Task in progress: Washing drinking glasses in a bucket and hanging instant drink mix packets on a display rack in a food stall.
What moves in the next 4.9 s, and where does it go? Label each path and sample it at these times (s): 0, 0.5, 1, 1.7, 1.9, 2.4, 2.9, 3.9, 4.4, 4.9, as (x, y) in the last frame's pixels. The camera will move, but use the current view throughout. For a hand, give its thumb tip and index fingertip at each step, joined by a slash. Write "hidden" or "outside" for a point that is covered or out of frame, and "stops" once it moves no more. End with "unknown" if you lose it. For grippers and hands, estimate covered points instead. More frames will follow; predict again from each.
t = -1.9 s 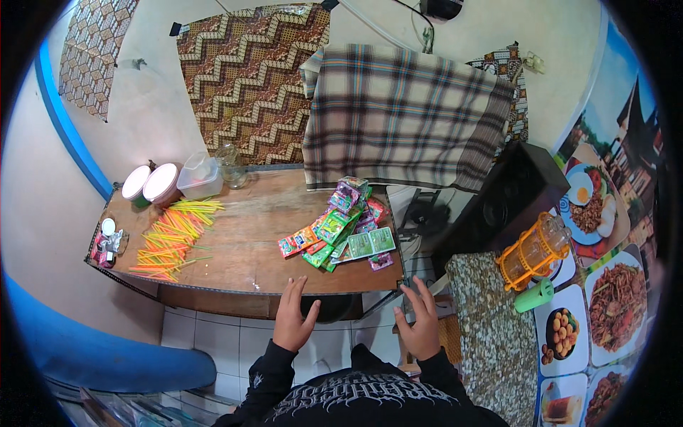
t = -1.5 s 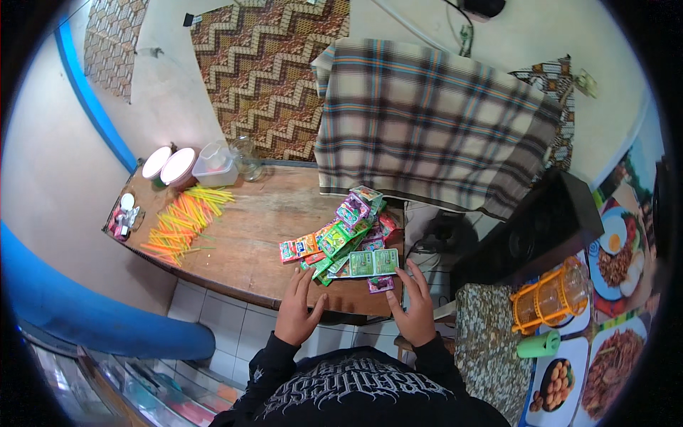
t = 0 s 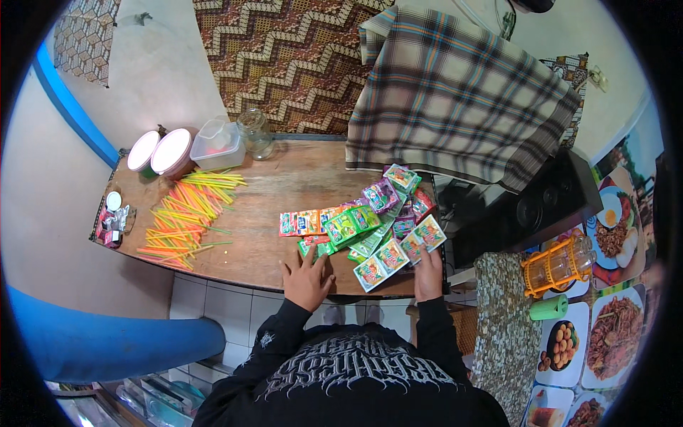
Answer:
white Teajus drink packet strip: (400, 253) (383, 263) (387, 257) (416, 240) (415, 239) (424, 211) (425, 144) (404, 52) (398, 65) (393, 67)
green Jasjus drink packet strip: (341, 230) (331, 242) stops
left hand: (332, 278)/(324, 254) (341, 267)/(328, 239) (367, 285)/(374, 262) (406, 246)/(400, 219) (411, 232)/(409, 220) (416, 209)/(415, 199) (428, 102)/(422, 93) outside (393, 9)/(390, 3) (393, 12)/(391, 6)
right hand: (425, 244)/(419, 238) (406, 247)/(437, 226) (386, 263)/(405, 232) (428, 236)/(446, 196) (431, 229)/(456, 191) (452, 216)/(457, 202) (484, 119)/(484, 106) (440, 4)/outside (430, 18)/(431, 13) (428, 21)/(430, 16)

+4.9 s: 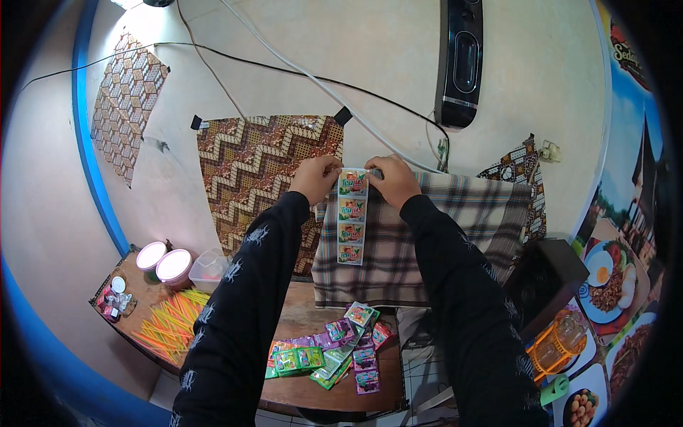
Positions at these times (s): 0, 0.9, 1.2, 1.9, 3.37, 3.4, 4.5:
purple grape drink packet strip: (365, 360) (365, 360) (365, 360) (365, 360) (358, 383) (360, 383) (373, 367)
left hand: (339, 173)/(339, 166) (345, 190)/(343, 163) (347, 237)/(348, 199) (328, 366)/(324, 345) (346, 370)/(349, 368) (346, 370)/(349, 368) (360, 368)/(363, 354)
right hand: (367, 175)/(370, 169) (368, 193)/(369, 169) (360, 238)/(362, 203) (353, 364)/(361, 340) (363, 416)/(362, 402) (366, 417)/(365, 402) (387, 380)/(394, 363)

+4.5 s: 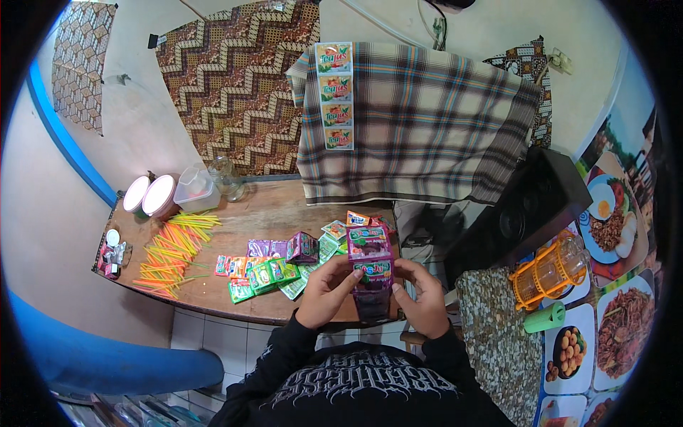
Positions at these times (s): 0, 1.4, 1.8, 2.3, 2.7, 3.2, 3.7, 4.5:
purple grape drink packet strip: (371, 272) (403, 225) (387, 91) (366, 70) (364, 85) (358, 98) (361, 101) (364, 97)
left hand: (357, 273)/(359, 256) (369, 219)/(364, 213) (360, 37)/(352, 29) (343, 21)/(340, 17) (343, 37)/(343, 32) (342, 48)/(343, 41) (345, 54)/(341, 36) (347, 167)/(341, 128)
right hand: (388, 287)/(394, 266) (429, 220)/(426, 201) (429, 51)/(422, 30) (381, 22)/(380, 14) (377, 41)/(377, 31) (374, 55)/(376, 46) (376, 60)/(376, 43) (360, 162)/(355, 124)

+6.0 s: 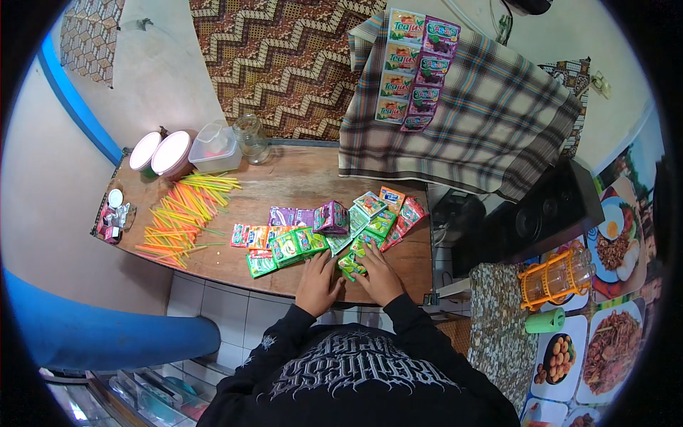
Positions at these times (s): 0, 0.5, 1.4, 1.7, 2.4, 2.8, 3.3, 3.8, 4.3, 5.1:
green Jasjus drink packet strip: (366, 242) (364, 268) (364, 265) (377, 270) (411, 266) (411, 277) (426, 267) (478, 171) (472, 78) (444, 74)
left hand: (341, 279)/(335, 256) (349, 260)/(357, 262) (352, 245)/(358, 245) (372, 258)/(373, 246) (399, 274)/(398, 263) (404, 257)/(402, 247) (422, 236)/(420, 224) (472, 135)/(475, 123) (470, 6)/outside (447, 18)/(445, 12)
right hand: (355, 275)/(358, 258) (364, 300)/(364, 288) (381, 313)/(375, 302) (399, 278)/(400, 261) (419, 262)/(419, 251) (432, 257)/(434, 249) (450, 244)/(453, 232) (512, 146)/(514, 135) (507, 28)/(510, 17) (480, 31)/(478, 28)

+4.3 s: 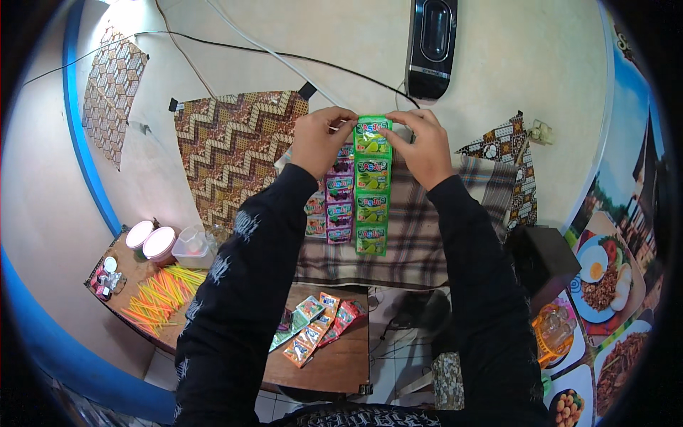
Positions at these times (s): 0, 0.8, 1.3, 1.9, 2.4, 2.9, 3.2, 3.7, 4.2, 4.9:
green Jasjus drink packet strip: (372, 187) (361, 186) (365, 192) (358, 191) (360, 195) stops
green Jasjus drink packet strip: (237, 337) (237, 337) (237, 337) (237, 337) (237, 337) (237, 337) (237, 337) (237, 337) (237, 337) (262, 330)
left hand: (352, 122)/(351, 117) (350, 135)/(350, 129) (353, 133)/(352, 128) (350, 143)/(351, 134) (347, 152)/(350, 137) (346, 195)/(339, 166) (342, 280)/(331, 252) (286, 380)/(279, 371) (256, 369)/(241, 349) (281, 377)/(273, 358)
right hand: (385, 131)/(390, 117) (380, 139)/(381, 135) (384, 134)/(383, 132) (375, 156)/(376, 140) (376, 170)/(376, 144) (372, 216)/(373, 186) (353, 286)/(355, 260) (324, 373)/(324, 347) (298, 367)/(302, 337) (313, 381)/(313, 369)

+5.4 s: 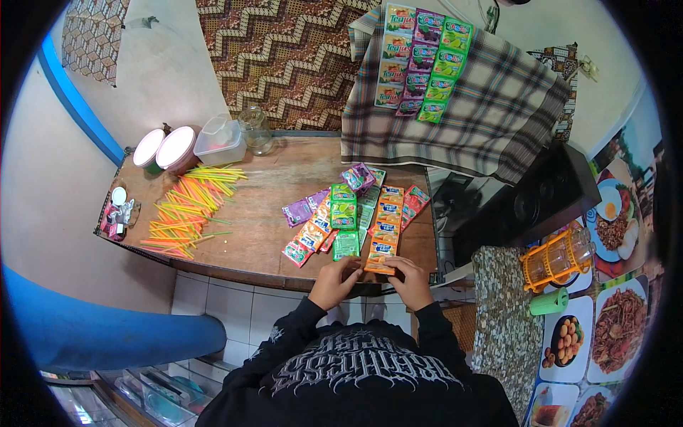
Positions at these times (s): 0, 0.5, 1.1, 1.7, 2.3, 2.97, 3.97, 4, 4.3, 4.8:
orange Segar Sari drink packet strip: (385, 231) (398, 241) (412, 244) (445, 241) (451, 255) (463, 255) (511, 126) (510, 117) (488, 73) (464, 59)
left hand: (360, 272)/(358, 258) (382, 262)/(378, 257) (382, 245)/(389, 249) (416, 253)/(406, 231) (409, 257)/(409, 248) (424, 248)/(423, 240) (496, 76)/(490, 66) (497, 64)/(491, 55) (487, 7)/(480, 2) (456, 5)/outside
right hand: (391, 275)/(388, 262) (408, 261)/(408, 247) (422, 270)/(421, 257) (443, 251)/(437, 236) (437, 260)/(433, 243) (452, 254)/(455, 236) (537, 94)/(533, 80) (538, 83)/(535, 70) (523, 27)/(521, 18) (487, 21)/(485, 11)

